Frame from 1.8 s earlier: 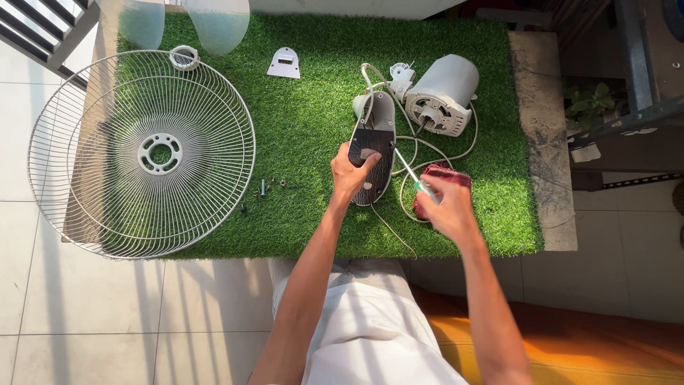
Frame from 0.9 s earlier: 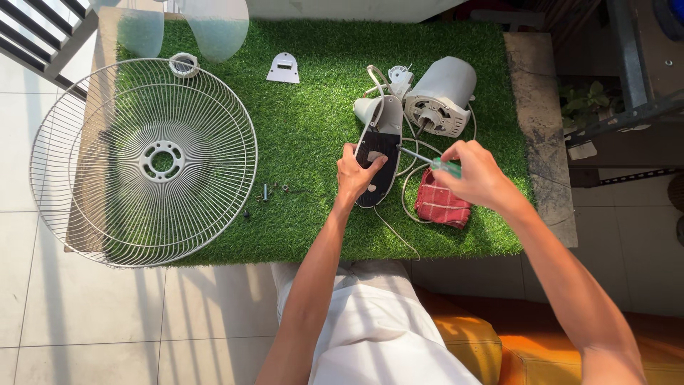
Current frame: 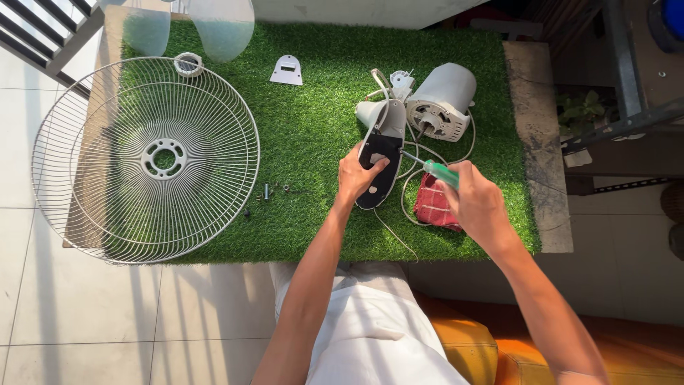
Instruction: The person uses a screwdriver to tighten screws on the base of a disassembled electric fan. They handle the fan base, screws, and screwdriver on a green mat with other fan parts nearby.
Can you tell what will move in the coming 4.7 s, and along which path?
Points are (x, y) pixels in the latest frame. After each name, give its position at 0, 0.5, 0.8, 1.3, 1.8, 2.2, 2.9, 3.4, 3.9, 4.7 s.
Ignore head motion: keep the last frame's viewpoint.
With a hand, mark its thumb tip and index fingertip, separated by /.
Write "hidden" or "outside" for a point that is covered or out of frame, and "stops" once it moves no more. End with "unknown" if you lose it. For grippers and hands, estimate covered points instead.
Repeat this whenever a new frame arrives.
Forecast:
right hand: (438, 183)/(453, 171) (443, 183)/(454, 168) (443, 180)/(459, 177) (437, 182)/(450, 170) (440, 181)/(455, 163) (440, 169)/(451, 167) (439, 177)/(453, 168) (436, 180)/(459, 161) (440, 176)/(451, 163) (437, 177)/(442, 159)

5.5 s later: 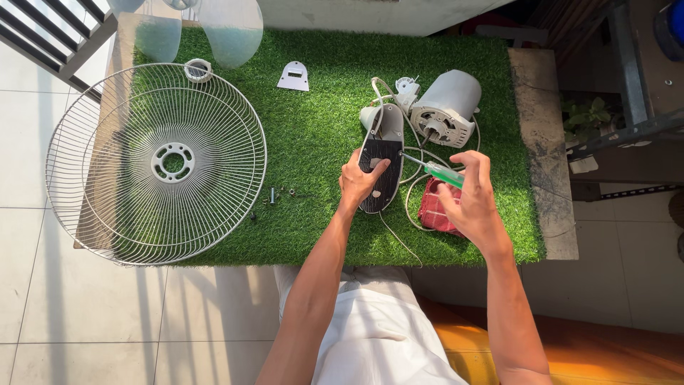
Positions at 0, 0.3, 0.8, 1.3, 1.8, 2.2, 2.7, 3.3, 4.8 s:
right hand: (439, 186)/(454, 162) (436, 180)/(452, 167) (432, 178)/(448, 166) (437, 177)/(448, 166) (431, 184)/(439, 168) (433, 171)/(454, 163) (433, 181)/(437, 168) (436, 186)/(448, 167) (439, 174)/(454, 163)

